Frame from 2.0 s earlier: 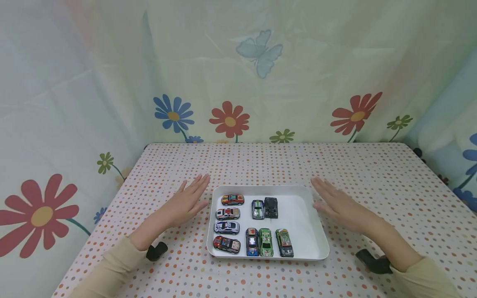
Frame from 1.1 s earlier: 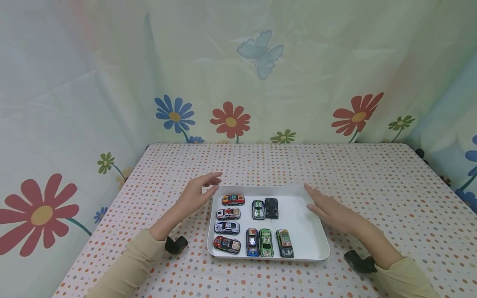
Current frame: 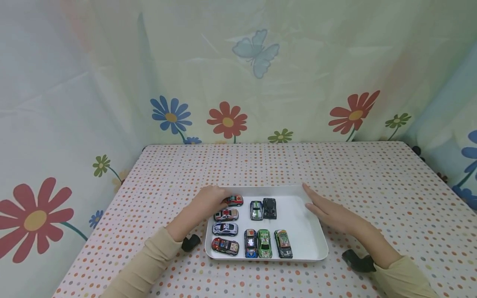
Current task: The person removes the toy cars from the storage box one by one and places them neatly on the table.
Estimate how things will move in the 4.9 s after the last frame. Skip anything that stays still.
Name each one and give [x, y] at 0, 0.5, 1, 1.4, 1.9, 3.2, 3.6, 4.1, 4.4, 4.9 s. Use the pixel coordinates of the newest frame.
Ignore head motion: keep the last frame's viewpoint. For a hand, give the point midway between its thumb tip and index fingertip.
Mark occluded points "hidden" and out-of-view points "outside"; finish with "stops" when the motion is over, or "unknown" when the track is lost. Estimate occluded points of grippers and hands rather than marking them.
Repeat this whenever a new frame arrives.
red and orange toy car: [233, 200] [235, 202] [233, 197] [215, 181] [192, 182] hidden [200, 189] stops
white and red toy car: [226, 215] [226, 215] [226, 215] [226, 215] [226, 215] [226, 215] [227, 214] [229, 214] [229, 207] [202, 186]
left hand: [243, 200] [245, 201] [243, 198] [223, 183] [200, 183] [237, 199] [237, 214] [238, 215] [238, 208] [212, 188]

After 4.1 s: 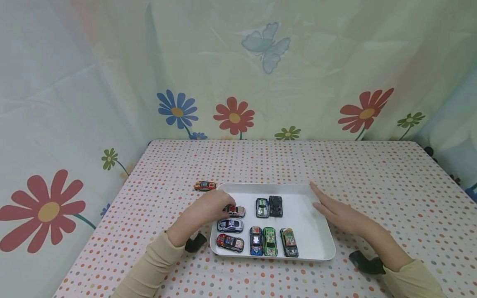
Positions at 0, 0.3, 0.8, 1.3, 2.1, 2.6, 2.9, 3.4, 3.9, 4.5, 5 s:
white and red toy car: [234, 211] [234, 204] [207, 183] [197, 188] [205, 197] stops
left hand: [243, 213] [243, 205] [217, 185] [206, 191] [213, 199] [218, 191] [233, 187] [246, 208] [237, 222] stops

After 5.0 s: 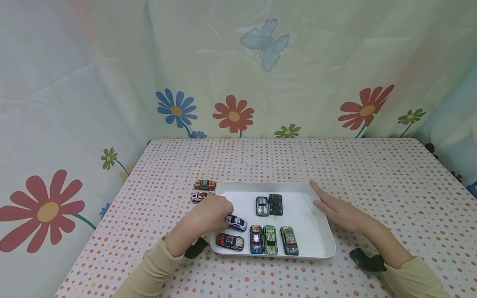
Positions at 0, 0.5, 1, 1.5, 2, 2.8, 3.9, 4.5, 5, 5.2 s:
white and blue toy car: [235, 222] [235, 209] [231, 196] [207, 180] [184, 178] [182, 186] stops
left hand: [236, 221] [242, 208] [236, 194] [210, 180] [189, 179] [185, 184] [233, 203] [237, 236] [236, 242] [236, 243]

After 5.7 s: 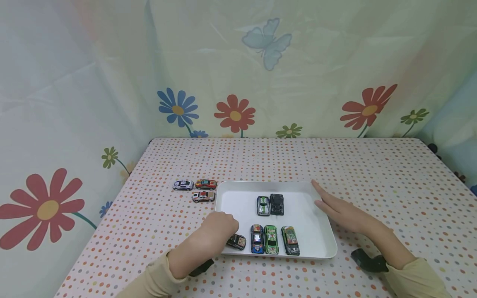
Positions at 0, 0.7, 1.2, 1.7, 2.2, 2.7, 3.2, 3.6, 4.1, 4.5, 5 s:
red and black toy car: [235, 240] [236, 230] [237, 211] [229, 200] [215, 193] [187, 188] [179, 194] stops
left hand: [236, 239] [239, 229] [241, 209] [232, 198] [218, 192] [191, 187] [183, 193] [185, 195] [186, 196] [186, 195] [245, 200]

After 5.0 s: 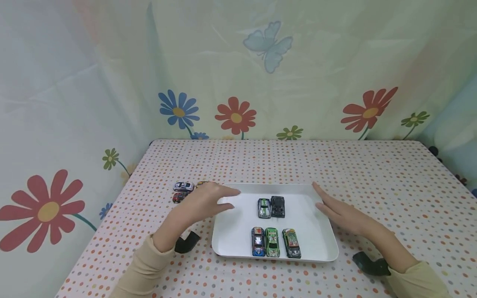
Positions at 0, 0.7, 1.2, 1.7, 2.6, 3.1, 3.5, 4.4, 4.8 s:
blue and orange toy car: [258, 242] [258, 242] [257, 242] [255, 242] [256, 239] [239, 205] [232, 198] [167, 184] [162, 193]
left hand: [246, 201] [270, 232] [267, 235] [261, 234] [262, 234] [241, 201] [233, 194] [170, 184] [165, 191]

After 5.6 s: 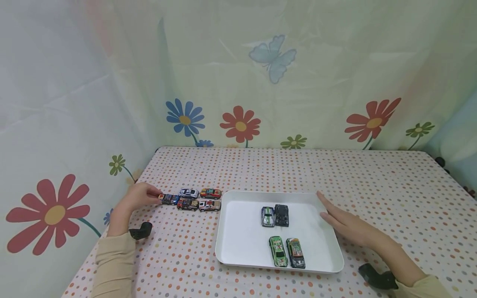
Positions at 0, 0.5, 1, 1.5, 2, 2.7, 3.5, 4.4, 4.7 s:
bright green and white toy car: [279, 251] [279, 251] [279, 251] [279, 251] [278, 251] [277, 252] [279, 250] [258, 212] [232, 207]
left hand: [172, 198] [173, 192] [241, 196] [281, 235] [280, 242] [281, 243] [283, 243] [260, 212] [235, 207]

